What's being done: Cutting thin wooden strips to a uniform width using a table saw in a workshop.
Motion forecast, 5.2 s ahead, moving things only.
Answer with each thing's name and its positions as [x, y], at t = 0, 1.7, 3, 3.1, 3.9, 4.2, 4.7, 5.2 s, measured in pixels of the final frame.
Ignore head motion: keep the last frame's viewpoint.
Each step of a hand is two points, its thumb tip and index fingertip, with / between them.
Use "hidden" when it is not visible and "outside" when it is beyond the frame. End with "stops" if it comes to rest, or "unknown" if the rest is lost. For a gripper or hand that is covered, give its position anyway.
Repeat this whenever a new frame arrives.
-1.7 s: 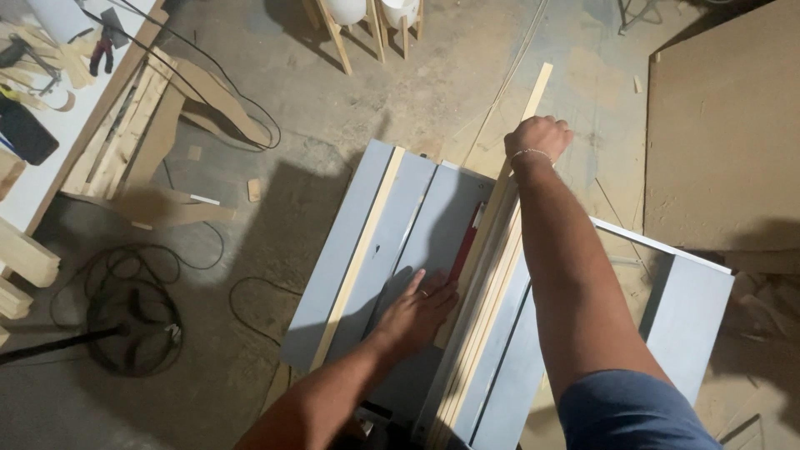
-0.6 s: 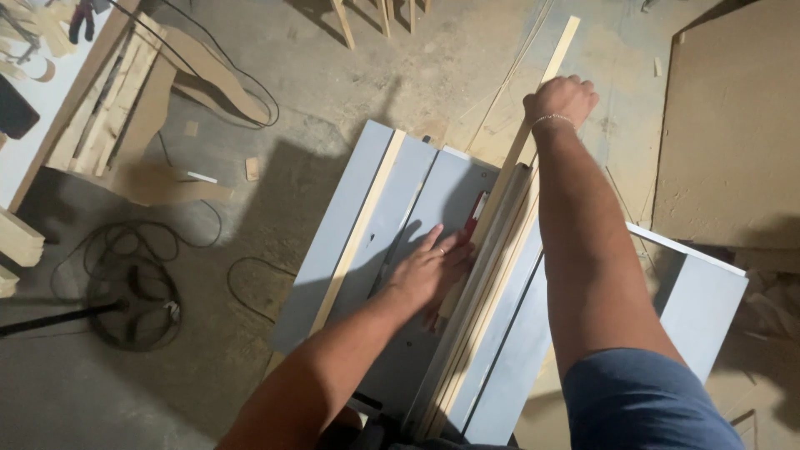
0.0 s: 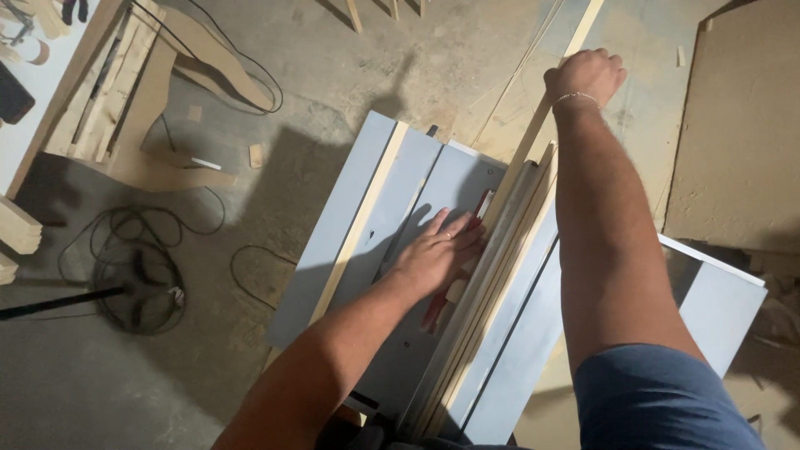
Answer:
thin wooden strip: [529, 138] [604, 93] [482, 341] hidden hidden hidden hidden hidden
thin wooden strip: [358, 225] [358, 225] [353, 286] [354, 309] [373, 430] [401, 407] [381, 436] outside
left hand: [436, 261]/[439, 274] [497, 235]/[471, 241] [330, 346]/[322, 325] [336, 376]/[329, 353] [393, 400]/[399, 347] [408, 380]/[407, 318] [392, 404]/[414, 371] outside
right hand: [568, 72]/[578, 72] outside [441, 429]/[462, 416] outside/[375, 436] outside outside unknown

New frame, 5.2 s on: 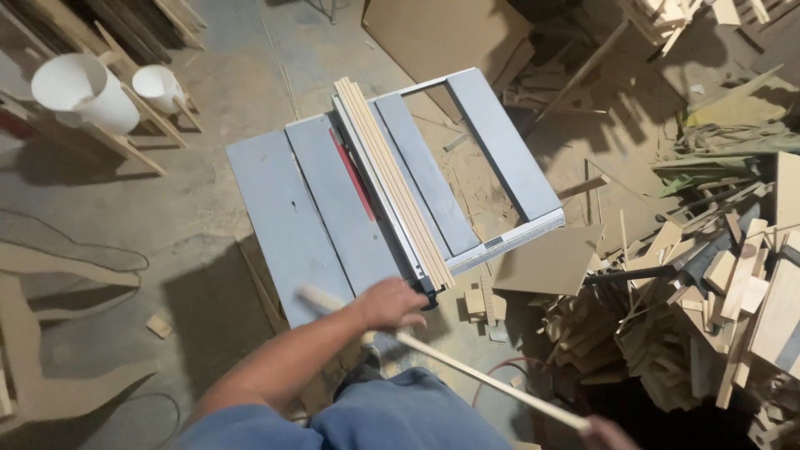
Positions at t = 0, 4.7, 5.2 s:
thin wooden strip: [448, 361] [396, 236] [391, 232]
left hand: [426, 326]/[425, 314] [392, 222]/[375, 189] [384, 208]/[367, 176]

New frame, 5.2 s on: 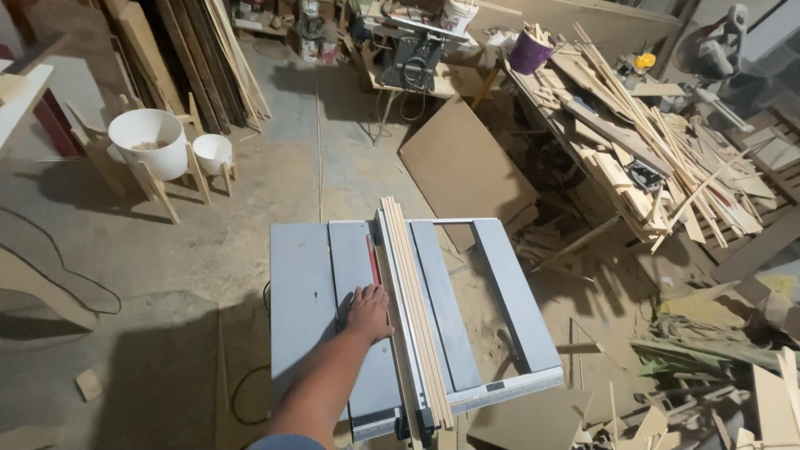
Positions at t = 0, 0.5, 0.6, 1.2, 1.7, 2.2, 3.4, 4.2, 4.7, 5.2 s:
thin wooden strip: [398, 357] [398, 359] [398, 353] [396, 329] [393, 318] [391, 309] [406, 390] outside outside [413, 438]
left hand: [395, 331]/[386, 294] [391, 313]/[385, 282] [391, 309]/[385, 280] [388, 288]/[384, 269] [388, 290]/[382, 262] [387, 287]/[381, 259] [391, 316]/[385, 284] [414, 424]/[402, 385] [411, 417]/[399, 379] [403, 376]/[396, 340]

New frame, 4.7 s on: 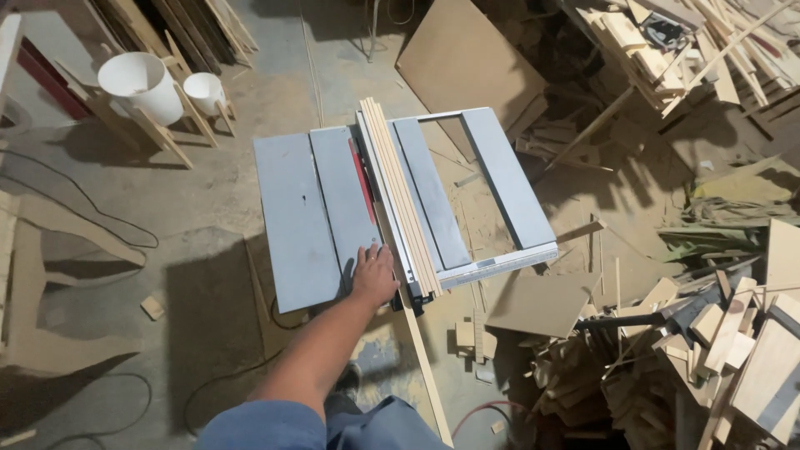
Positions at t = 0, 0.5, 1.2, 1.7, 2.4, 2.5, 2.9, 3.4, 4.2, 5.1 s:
thin wooden strip: [412, 325] [410, 304] [399, 266] [394, 249] [381, 216] [381, 214] [380, 211] [378, 201] [374, 187] [370, 168]
left hand: [401, 284]/[389, 255] [394, 254]/[385, 223] [391, 236]/[382, 207] [387, 224]/[378, 195] [379, 203]/[371, 175] [379, 201]/[370, 172] [378, 196]/[369, 170] [375, 188]/[366, 162] [374, 176]/[365, 151] [369, 161]/[361, 140]

